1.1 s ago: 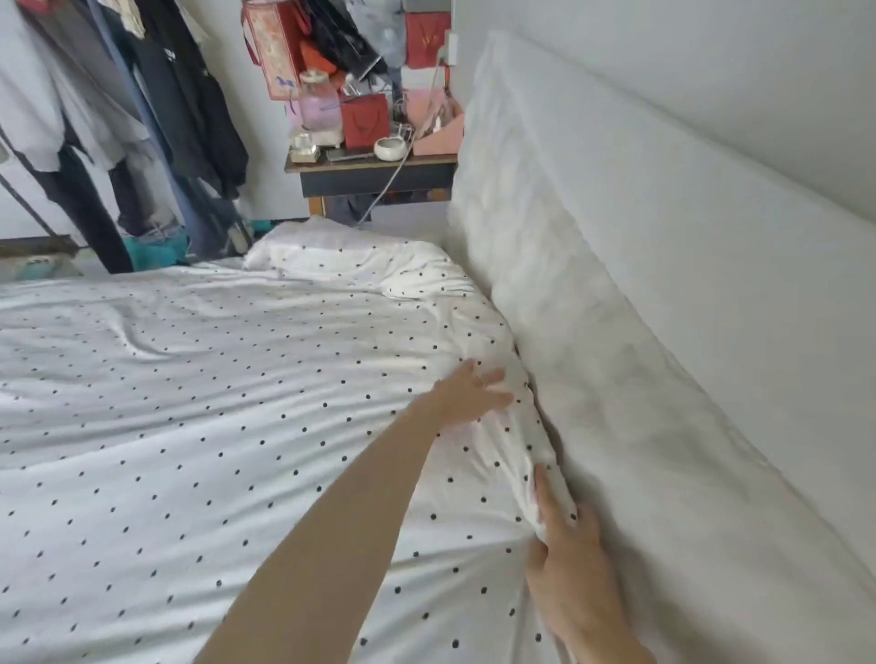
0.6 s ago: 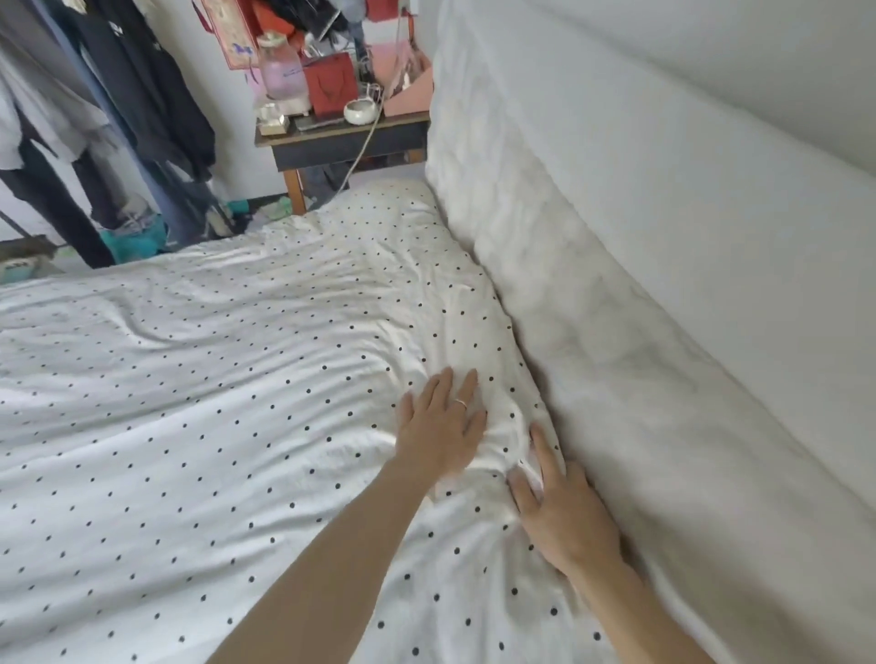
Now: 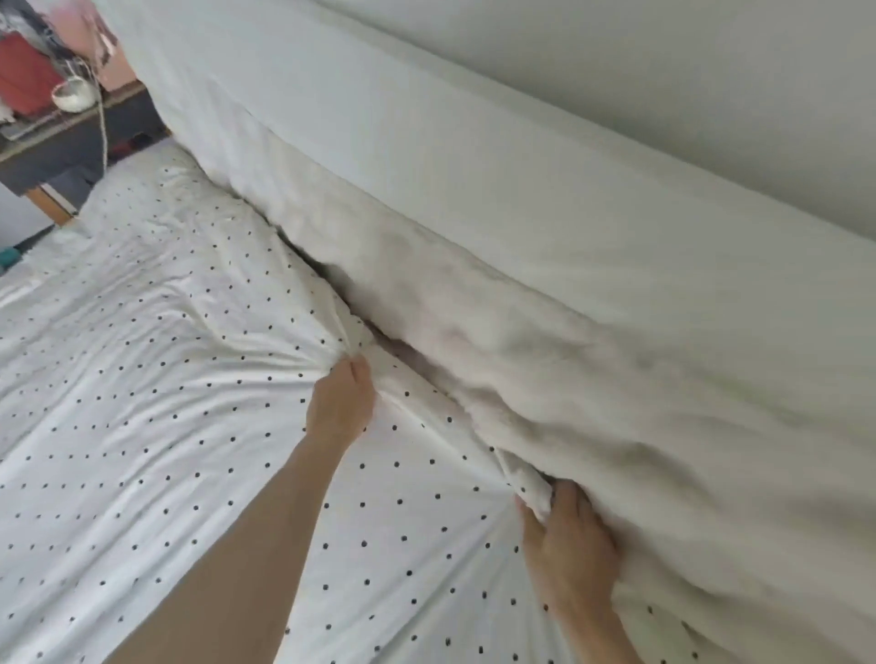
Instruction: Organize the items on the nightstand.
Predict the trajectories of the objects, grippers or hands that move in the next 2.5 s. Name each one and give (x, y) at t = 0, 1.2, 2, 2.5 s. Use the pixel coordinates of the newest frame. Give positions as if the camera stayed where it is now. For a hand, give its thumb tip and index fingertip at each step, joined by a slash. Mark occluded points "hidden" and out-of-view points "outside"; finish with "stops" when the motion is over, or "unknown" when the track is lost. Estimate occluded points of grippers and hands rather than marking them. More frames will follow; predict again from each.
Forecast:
white polka-dot bed sheet: (233, 424) outside stops
left hand: (357, 354)/(360, 378) outside outside outside
right hand: (523, 507)/(549, 502) outside outside outside

